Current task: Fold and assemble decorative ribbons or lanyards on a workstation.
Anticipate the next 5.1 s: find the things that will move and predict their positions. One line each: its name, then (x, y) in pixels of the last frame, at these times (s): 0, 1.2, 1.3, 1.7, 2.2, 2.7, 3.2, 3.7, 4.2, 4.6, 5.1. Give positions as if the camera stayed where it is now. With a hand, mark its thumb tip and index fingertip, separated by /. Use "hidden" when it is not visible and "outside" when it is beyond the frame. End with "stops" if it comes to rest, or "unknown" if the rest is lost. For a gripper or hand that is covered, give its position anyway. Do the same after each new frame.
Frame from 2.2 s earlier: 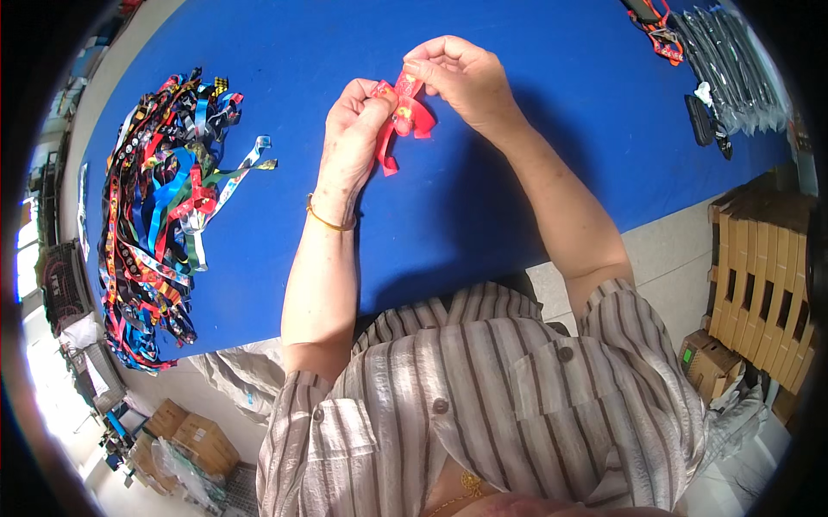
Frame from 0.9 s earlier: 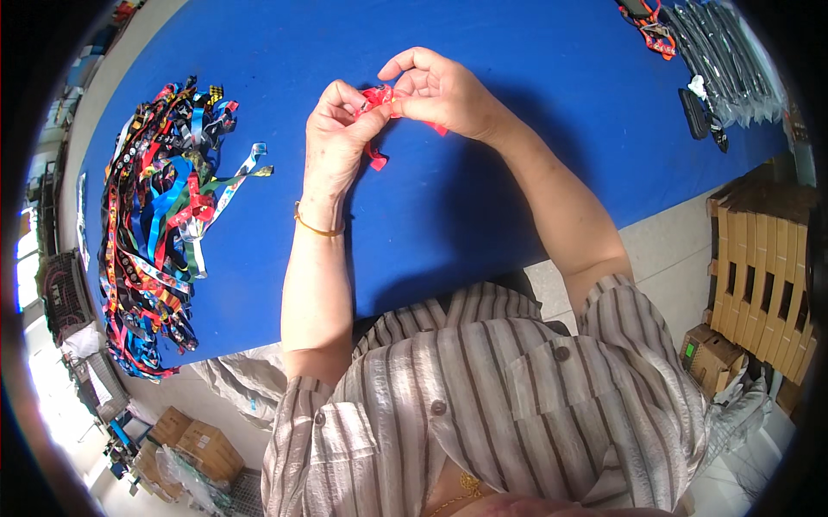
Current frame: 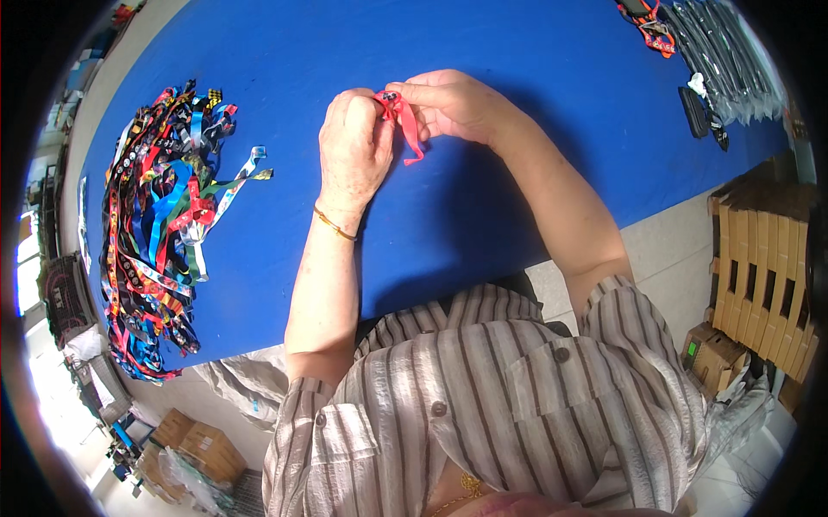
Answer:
red printed ribbon bow: (393, 106) (401, 83) (398, 82) (396, 82) (387, 95) (392, 100) (384, 103) (393, 102) (388, 107) (388, 105) (394, 103)
left hand: (385, 110)/(378, 106) (386, 103)/(381, 94) (385, 97)/(380, 83) (380, 99)/(392, 83) (361, 108)/(363, 86) (385, 101)/(378, 86) (373, 97)/(375, 84) (381, 97)/(382, 87) (376, 100)/(372, 85) stops
right hand: (391, 84)/(390, 109) (416, 59)/(423, 56) (412, 63)/(421, 61) (406, 70)/(415, 64) (402, 78)/(409, 71) (399, 77)/(400, 79) (398, 89)/(393, 91) (411, 71)/(417, 67) (398, 99)/(393, 95) (404, 85)/(405, 78) (396, 96)/(393, 95)

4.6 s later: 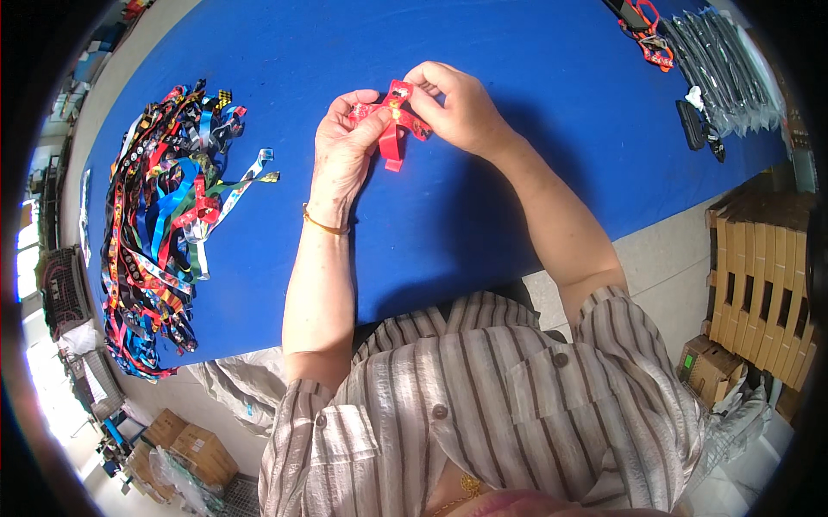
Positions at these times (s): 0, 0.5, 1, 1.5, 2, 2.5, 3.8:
left hand: (385, 110)/(376, 93) (384, 108)/(377, 93) (371, 105)/(374, 110) (371, 101)/(379, 106) (364, 99)/(371, 102) (387, 107)/(389, 111) (374, 103)/(382, 107)
right hand: (410, 95)/(411, 89) (402, 106)/(399, 105) (396, 111)/(397, 114) (399, 105)/(405, 114) (396, 129)/(395, 121) (401, 97)/(402, 104) (432, 56)/(423, 60)

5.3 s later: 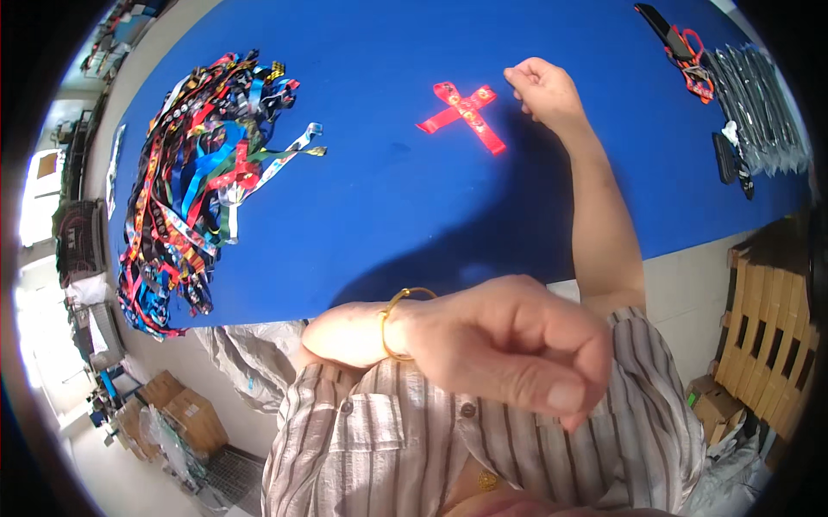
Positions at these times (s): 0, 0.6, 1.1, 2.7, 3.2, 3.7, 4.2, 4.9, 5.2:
left hand: (571, 413)/(552, 428) (424, 466)/(432, 505) (521, 464)/(498, 488) (525, 465)/(503, 499) (485, 446)/(476, 485) (380, 123)/(391, 132) (396, 116)/(410, 118) (450, 108)/(452, 115) (488, 123)/(484, 129)
right hand: (506, 72)/(512, 83) (494, 70)/(501, 80) (504, 68)/(510, 81) (505, 69)/(510, 82) (500, 69)/(506, 80) (504, 73)/(510, 84) (500, 71)/(507, 83) (460, 78)/(467, 71) (440, 82)/(450, 70)

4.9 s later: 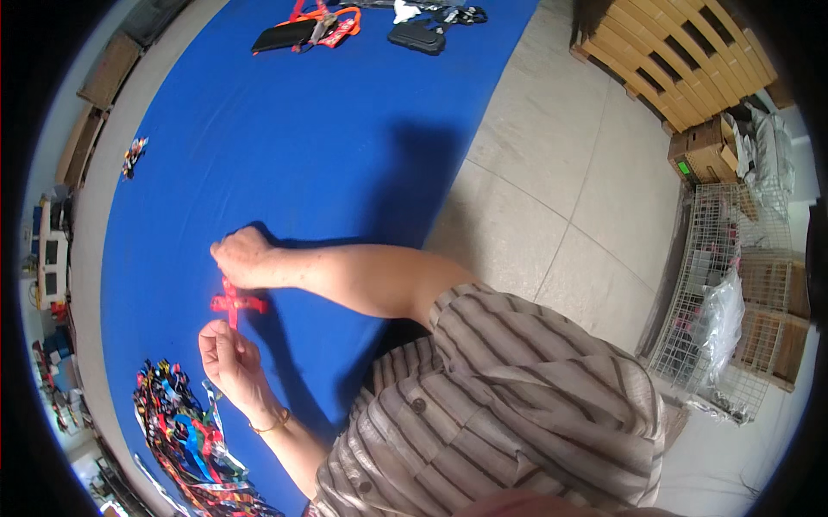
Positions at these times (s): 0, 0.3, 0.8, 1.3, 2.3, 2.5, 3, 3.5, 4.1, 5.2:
left hand: (217, 327)/(223, 326) (243, 300)/(248, 302) (268, 312)/(273, 317) (273, 309)/(281, 310) (303, 294)/(307, 298) (308, 295)/(313, 298) (237, 318)/(233, 311) (256, 315)/(239, 292) (262, 312)/(241, 289) (264, 308)/(243, 291)
right hand: (228, 267)/(228, 256) (225, 282)/(221, 268) (221, 282)/(217, 269) (220, 241)/(228, 240) (229, 221)/(236, 222) (233, 218)/(241, 218) (220, 250)/(225, 248) (233, 287)/(231, 281) (227, 286)/(228, 279) (240, 272)/(243, 259)

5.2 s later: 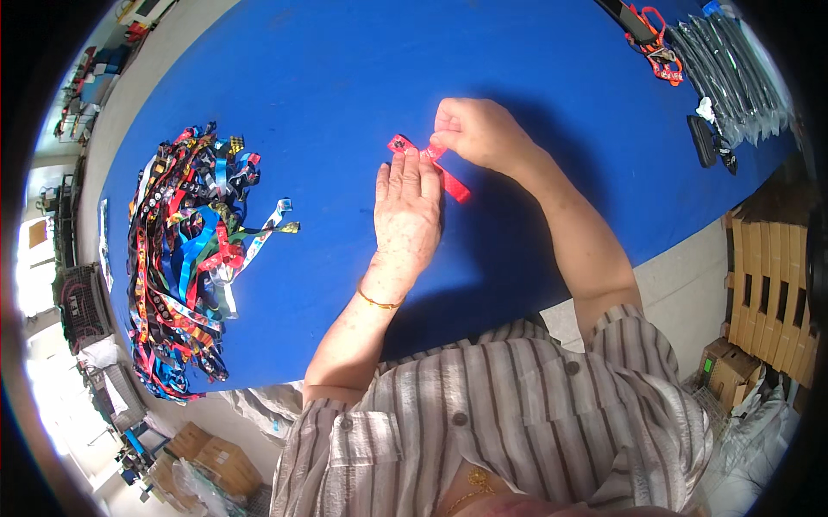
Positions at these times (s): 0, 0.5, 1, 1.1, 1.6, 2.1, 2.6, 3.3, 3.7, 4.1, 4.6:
left hand: (425, 189)/(423, 156) (425, 190)/(423, 160) (453, 183)/(427, 163) (449, 183)/(425, 162) (450, 187)/(426, 163) (444, 185)/(418, 158) (461, 186)/(429, 155) (457, 186)/(452, 158) (433, 188)/(418, 168) (438, 198)/(426, 181) (469, 227)/(469, 216)
right hand: (437, 137)/(447, 129) (460, 192)/(465, 187) (484, 222)/(490, 210) (474, 207)/(484, 190) (468, 203)/(488, 201) outside/(302, 512) (395, 482)/(394, 467) (342, 208)/(348, 197) (330, 164)/(325, 175) (350, 164)/(340, 176) (461, 116)/(438, 130)

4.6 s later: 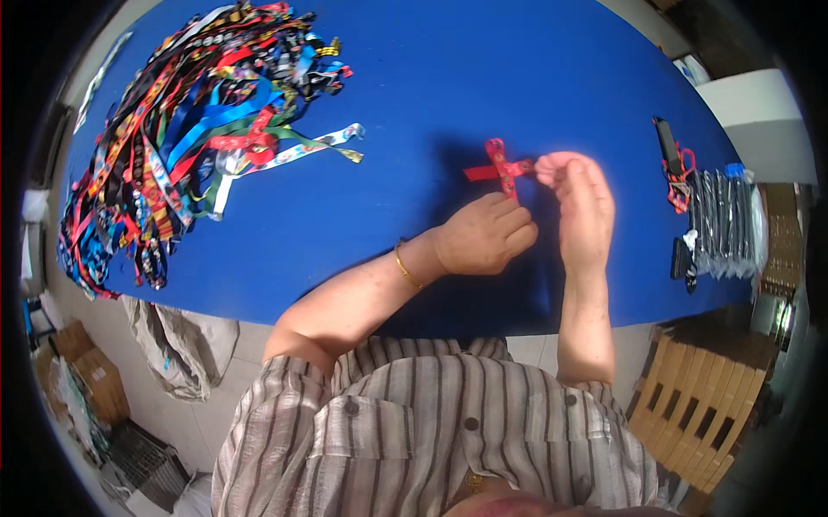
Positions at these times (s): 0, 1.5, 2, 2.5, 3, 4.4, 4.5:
red printed ribbon strip: (254, 142) (254, 142) (254, 142) (260, 137) (281, 158) (264, 149) (264, 149)
green ribbon strip: (219, 168) (219, 168) (219, 168) (219, 168) (219, 168) (247, 130) (251, 128)
left hand: (514, 241)/(525, 232) (500, 203)/(507, 199) (260, 145)/(259, 133) (237, 152)/(203, 147) (351, 185)/(336, 192) (218, 145)/(209, 142) (230, 137)/(222, 135)
right hand: (578, 161)/(552, 159) (390, 506)/(356, 487) (620, 414)/(663, 423) (515, 236)/(513, 200) (433, 249)/(416, 236) (444, 229)/(427, 223) (444, 229)/(427, 224)

